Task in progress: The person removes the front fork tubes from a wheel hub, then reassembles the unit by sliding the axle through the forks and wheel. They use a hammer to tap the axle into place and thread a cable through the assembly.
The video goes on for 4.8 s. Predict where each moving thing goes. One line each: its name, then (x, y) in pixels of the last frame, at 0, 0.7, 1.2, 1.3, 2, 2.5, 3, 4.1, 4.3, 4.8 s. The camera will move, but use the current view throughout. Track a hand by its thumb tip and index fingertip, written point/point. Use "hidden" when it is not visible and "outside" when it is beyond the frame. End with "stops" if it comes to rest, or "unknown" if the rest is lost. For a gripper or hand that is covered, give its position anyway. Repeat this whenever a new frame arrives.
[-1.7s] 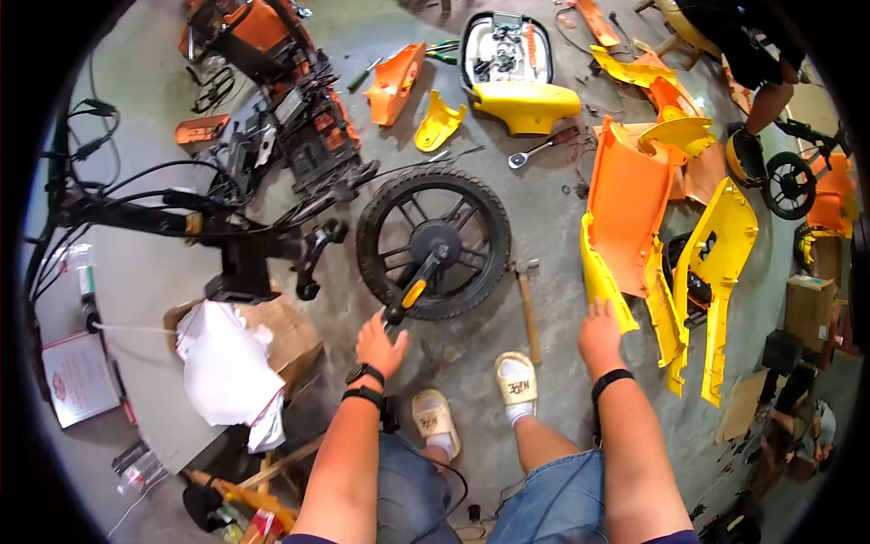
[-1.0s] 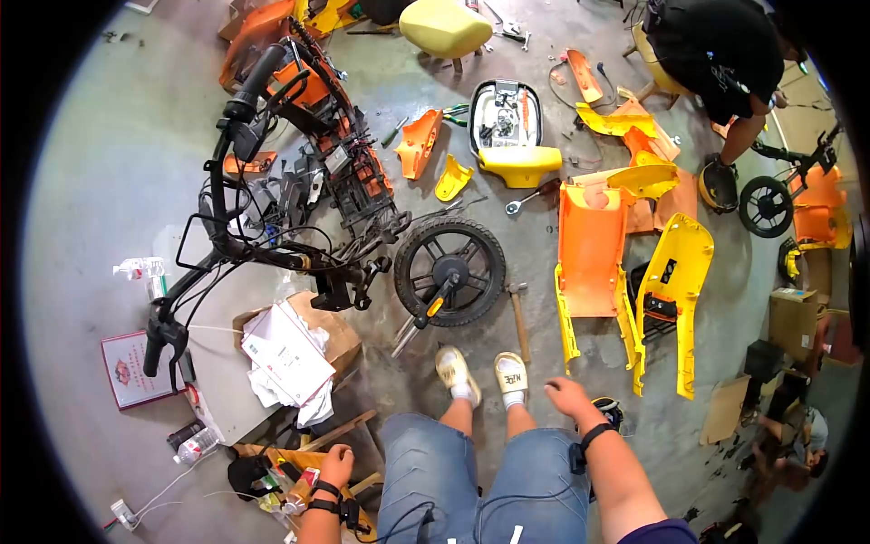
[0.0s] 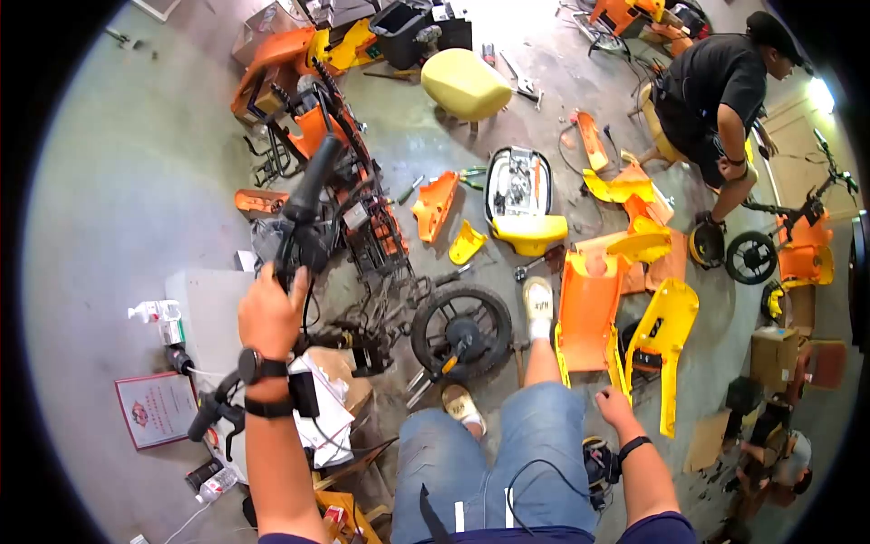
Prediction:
black wheel with front fork tubes: (461, 333) (463, 327) (462, 335) (463, 335) (478, 341) (526, 263) (646, 187) (714, 226) (696, 192) (627, 117)
left hand: (299, 271)/(272, 269) (265, 301)/(264, 289) (293, 275)/(280, 278) (288, 277)/(275, 280) (273, 299)/(269, 281) (285, 286)/(280, 279) (287, 271)/(274, 271) (217, 177)/(215, 158) (251, 61)/(256, 52) (419, 1)/(395, 14)
right hand: (599, 392)/(601, 390) (474, 311)/(482, 320) (459, 331)/(457, 337) (454, 335)/(454, 339) (465, 349)/(469, 348) (518, 257)/(520, 259) (652, 171)/(653, 177) (735, 229)/(736, 232) (714, 187)/(712, 188) (630, 95)/(630, 94)

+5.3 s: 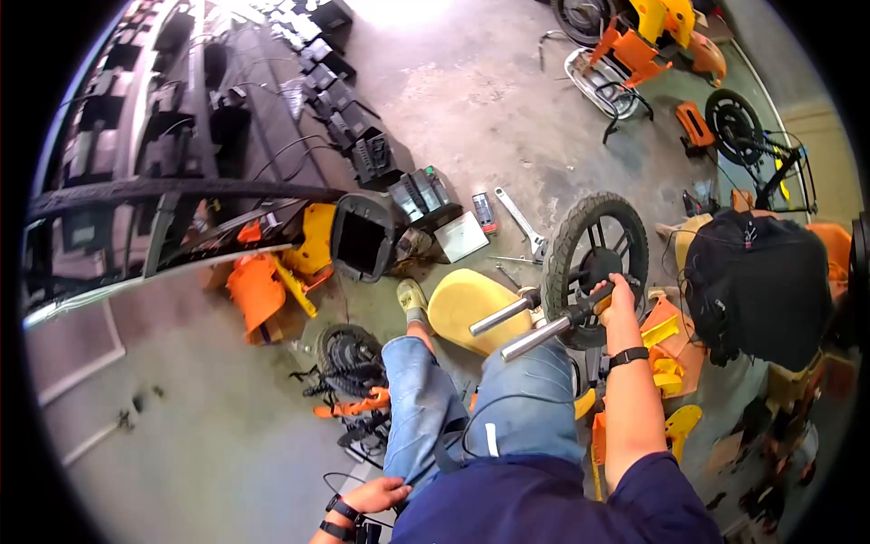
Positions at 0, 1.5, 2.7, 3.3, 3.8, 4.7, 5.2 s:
black wheel with front fork tubes: (595, 271) (563, 259) (555, 267) (548, 263) (538, 253) (536, 283) (542, 268)
yellow padded stool with wooden legs: (476, 310) (466, 349) (479, 334) (473, 364) stops
left hand: (411, 486)/(403, 493) (470, 342)/(477, 335) (474, 331)/(481, 334) (468, 368)/(472, 371) (491, 342)/(481, 347) (497, 281)/(496, 275) (496, 322)/(491, 319)
right hand: (612, 275)/(609, 280) (574, 268)/(571, 271) (566, 277)/(564, 280) (561, 271)/(560, 274) (547, 269)/(548, 270) (543, 300)/(544, 300) (548, 284)/(552, 284)

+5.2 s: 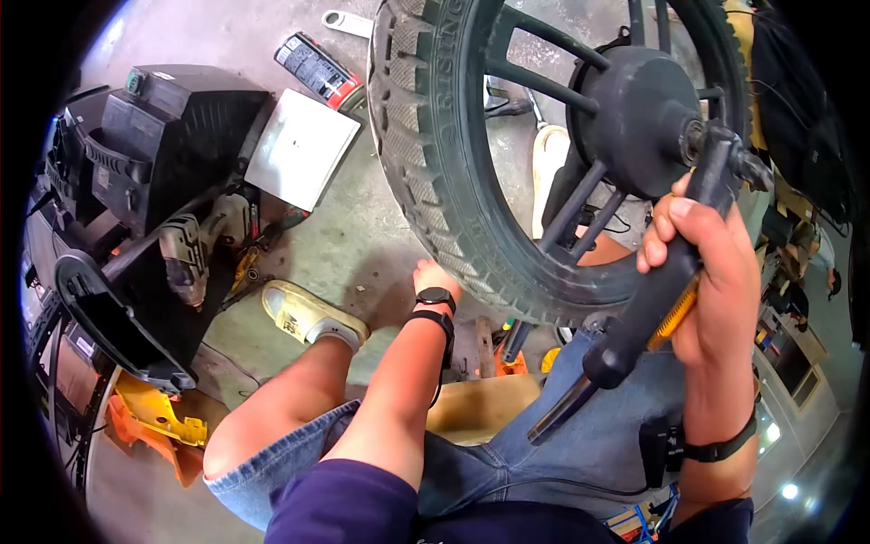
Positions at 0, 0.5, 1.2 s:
black wheel with front fork tubes: (612, 125) (638, 215) (453, 182)
left hand: (456, 266)/(444, 263) (381, 265)/(377, 250) (122, 500)/(135, 481)
right hand: (684, 198)/(677, 185) (684, 293)/(688, 272) (447, 207)/(453, 204)

